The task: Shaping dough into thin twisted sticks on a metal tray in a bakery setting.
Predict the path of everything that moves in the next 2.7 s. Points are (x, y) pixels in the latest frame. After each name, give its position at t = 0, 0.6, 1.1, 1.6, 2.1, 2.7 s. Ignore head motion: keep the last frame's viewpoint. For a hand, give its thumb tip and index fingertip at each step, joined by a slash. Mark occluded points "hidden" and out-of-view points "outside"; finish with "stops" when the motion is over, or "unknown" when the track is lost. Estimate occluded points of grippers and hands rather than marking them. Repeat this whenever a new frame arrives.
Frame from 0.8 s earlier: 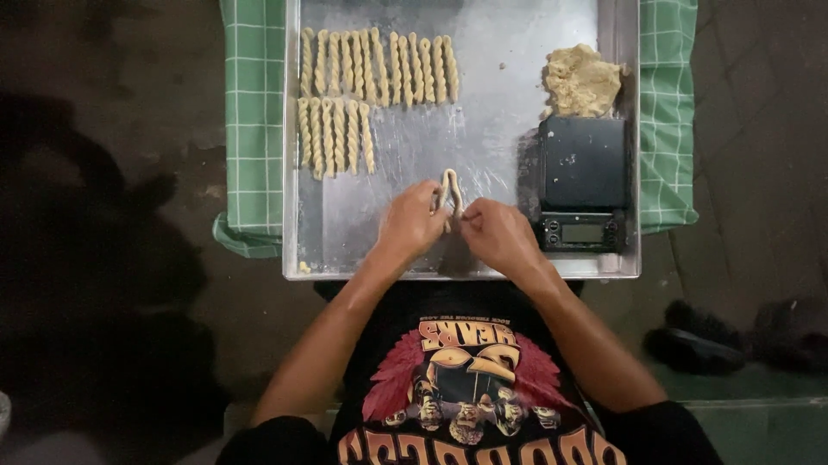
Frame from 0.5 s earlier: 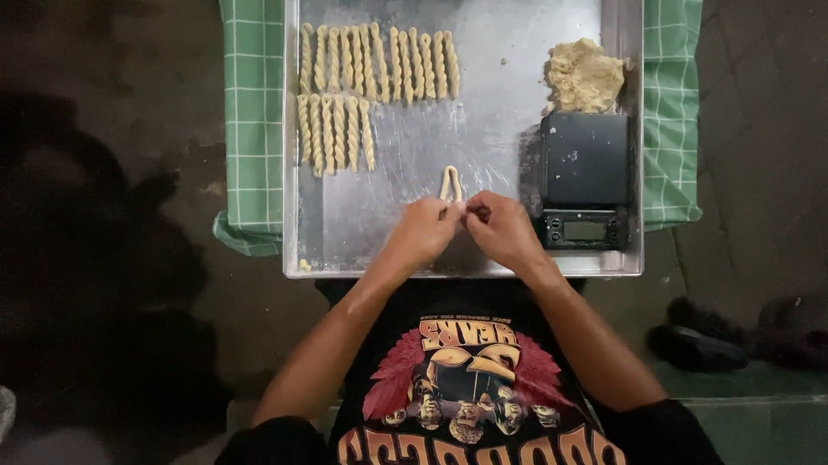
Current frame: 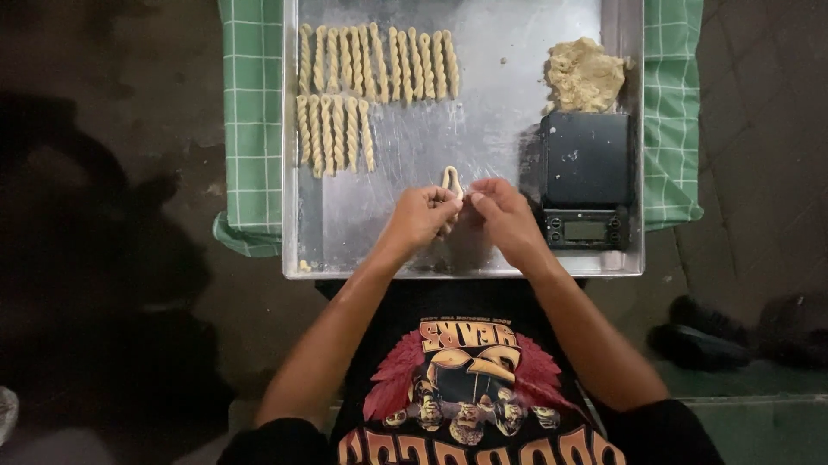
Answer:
left hand: (458, 202)/(456, 204) (436, 200)/(435, 202) (431, 199)/(429, 201) (436, 201)/(432, 203) (433, 201)/(431, 203) (453, 209)/(452, 222)
right hand: (476, 197)/(471, 190) (470, 177)/(465, 169) (455, 176)/(456, 171) (460, 213)/(464, 212) (463, 206)/(468, 207) (462, 190)/(465, 200)

